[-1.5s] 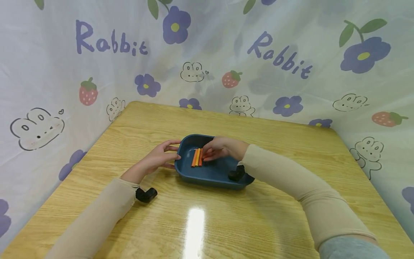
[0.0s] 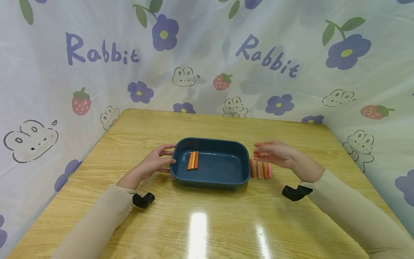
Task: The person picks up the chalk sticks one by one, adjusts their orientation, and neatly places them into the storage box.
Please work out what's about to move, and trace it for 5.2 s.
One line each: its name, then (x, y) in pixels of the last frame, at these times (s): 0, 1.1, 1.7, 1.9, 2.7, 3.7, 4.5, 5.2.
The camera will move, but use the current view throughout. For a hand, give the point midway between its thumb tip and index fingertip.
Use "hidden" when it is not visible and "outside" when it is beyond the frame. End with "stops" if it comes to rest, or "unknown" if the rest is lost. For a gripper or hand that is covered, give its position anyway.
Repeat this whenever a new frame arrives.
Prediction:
pink chalk stick: (270, 170) (270, 170) (269, 169) (268, 169) (267, 163) (258, 151) (238, 147) (219, 146)
right hand: (250, 148) (267, 163) (263, 167) (262, 167) (262, 161) (253, 150) (232, 145) (213, 145)

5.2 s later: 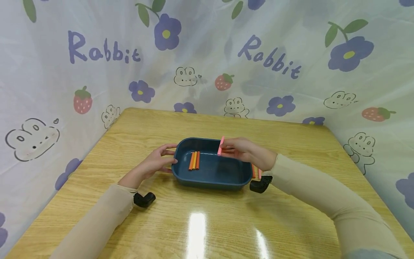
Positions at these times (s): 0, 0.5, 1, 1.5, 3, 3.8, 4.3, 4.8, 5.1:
pink chalk stick: (221, 146) (208, 148) (203, 149) (200, 155) (201, 161) stops
right hand: (214, 145) (201, 147) (195, 150) (192, 156) (196, 153) (223, 148) (248, 150) (263, 160) (265, 163)

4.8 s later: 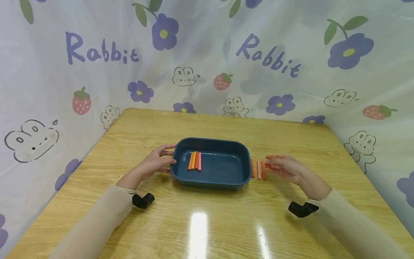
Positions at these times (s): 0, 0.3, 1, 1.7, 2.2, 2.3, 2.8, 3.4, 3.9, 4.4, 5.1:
orange chalk stick: (263, 170) (263, 170) (263, 169) (263, 169) (263, 164) (263, 161) (261, 154) (252, 145) (234, 142) (214, 140) (201, 145)
right hand: (262, 159) (264, 163) (256, 167) (257, 167) (257, 161) (257, 159) (255, 152) (247, 144) (227, 139) (207, 138) (194, 146)

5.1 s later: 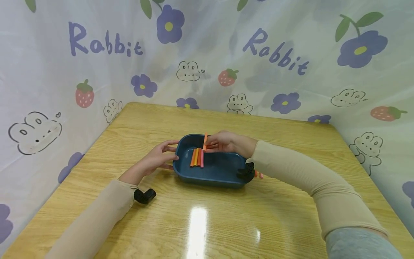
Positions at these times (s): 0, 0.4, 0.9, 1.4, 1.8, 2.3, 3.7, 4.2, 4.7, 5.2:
orange chalk stick: (205, 142) (207, 149) (206, 154) (205, 157) (211, 159) stops
right hand: (198, 143) (199, 150) (199, 156) (197, 157) (197, 152) (204, 144) (260, 154) (267, 163) (262, 164) (255, 167)

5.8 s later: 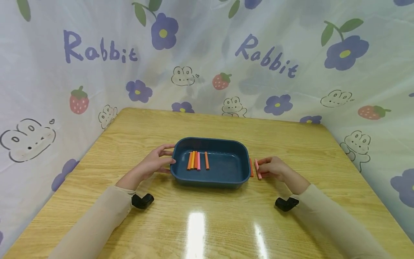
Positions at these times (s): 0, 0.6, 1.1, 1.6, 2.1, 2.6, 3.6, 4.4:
light pink chalk stick: (258, 170) (260, 162) (258, 154) (251, 147) (239, 142) (225, 140) (207, 148) (203, 156)
right hand: (251, 167) (254, 161) (250, 153) (244, 147) (232, 140) (218, 138) (199, 149) (195, 158)

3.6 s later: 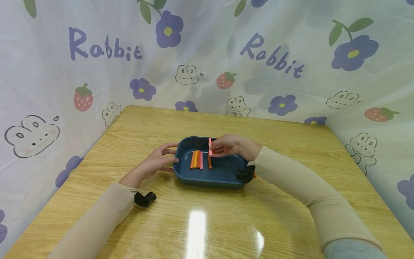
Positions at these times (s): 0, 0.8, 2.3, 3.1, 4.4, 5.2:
light pink chalk stick: (210, 147) (206, 156) (206, 160) stops
right hand: (203, 148) (198, 157) (198, 148) (223, 144) (259, 161) (249, 164)

